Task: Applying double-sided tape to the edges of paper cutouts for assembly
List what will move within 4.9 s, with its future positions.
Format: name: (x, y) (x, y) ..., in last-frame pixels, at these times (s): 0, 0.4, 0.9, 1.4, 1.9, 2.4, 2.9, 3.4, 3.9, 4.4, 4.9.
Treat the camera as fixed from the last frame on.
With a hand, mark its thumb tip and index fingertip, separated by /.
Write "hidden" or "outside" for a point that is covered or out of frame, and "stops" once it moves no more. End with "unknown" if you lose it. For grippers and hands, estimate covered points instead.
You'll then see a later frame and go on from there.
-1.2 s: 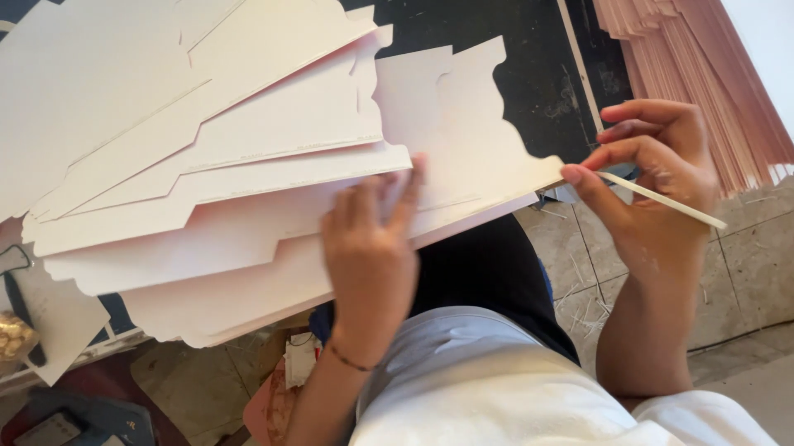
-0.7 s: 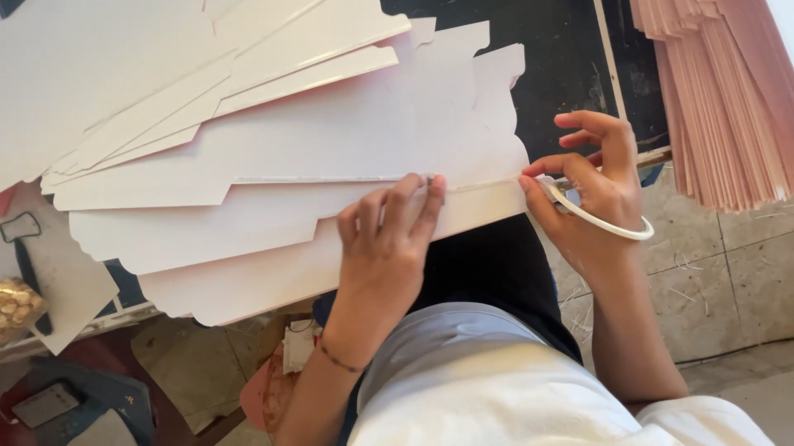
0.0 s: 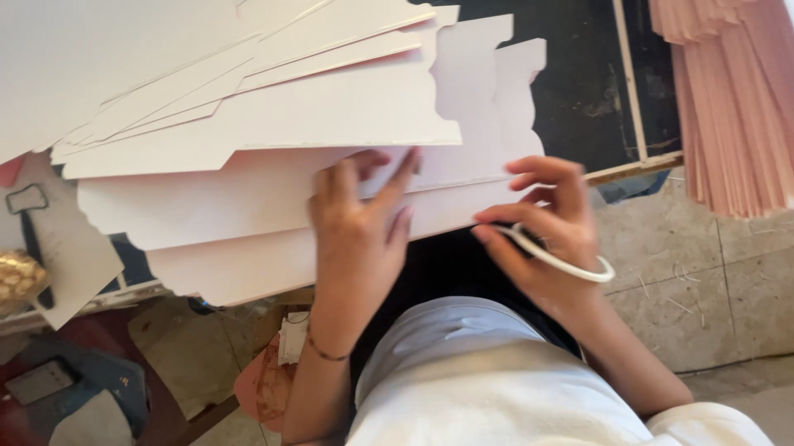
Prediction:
roll of double-sided tape: (558, 254) (474, 254) (636, 224) (660, 207) (648, 200) (608, 214) (547, 256) (469, 264) (678, 220) (675, 214) (610, 217)
white paper cutout: (292, 192) (256, 199) (284, 175) (312, 181) (291, 143) (296, 93) stops
white paper cutout: (298, 260) (298, 260) (298, 260) (352, 239) (324, 191) (319, 177) (293, 196) (286, 173) (306, 170) (316, 182) (298, 131)
white paper cutout: hidden hidden hidden hidden (278, 266) (278, 266) (278, 266) (278, 266) (278, 266) (354, 239) (304, 216)
left hand: (403, 212)/(415, 152) (376, 231)/(359, 169) (386, 234)/(358, 166) (468, 216)/(453, 148) (315, 176)/(359, 124) (481, 193)/(514, 156) (391, 208)/(392, 141) (391, 231)/(340, 159) (388, 235)/(347, 157) (512, 221)/(506, 136) (426, 214)/(405, 125)
right hand: (477, 222)/(480, 219) (396, 241)/(400, 242) (543, 192)/(569, 189) (566, 181)/(589, 181) (549, 158)/(573, 161) (539, 169)/(541, 175) (463, 222)/(463, 220) (391, 238)/(397, 239) (575, 185)/(601, 183) (584, 171)/(604, 178) (519, 195)/(536, 204)

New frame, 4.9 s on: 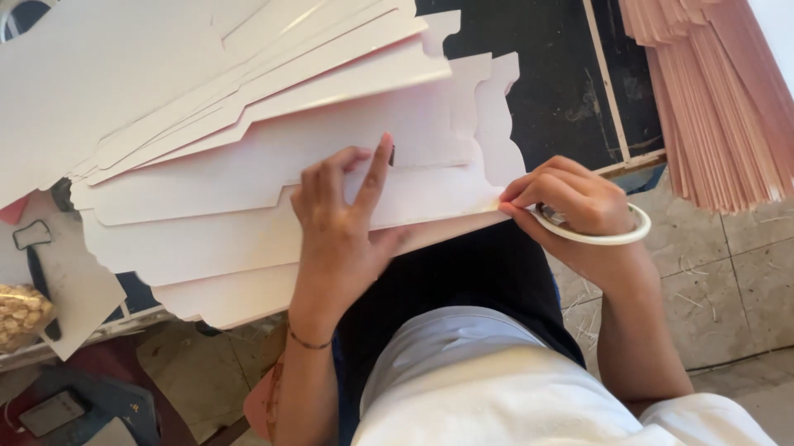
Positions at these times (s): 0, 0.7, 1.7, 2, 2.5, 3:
roll of double-sided tape: (592, 221) (599, 222) (598, 275) (606, 258) (471, 271) (525, 258)
white paper cutout: (285, 155) (286, 156) (290, 138) stops
white paper cutout: (298, 235) (303, 240) (316, 208) (303, 219) (304, 191) (296, 191)
left hand: (417, 226)/(388, 143) (420, 219)/(386, 143) (486, 219)/(511, 187) (402, 217)/(417, 152) (369, 243)/(333, 182) (374, 250)/(329, 184)
right hand: (504, 204)/(520, 211) (510, 202)/(530, 207) (530, 234)/(536, 227) (539, 213)/(542, 200) (394, 260)/(391, 255) (447, 230)/(456, 226)

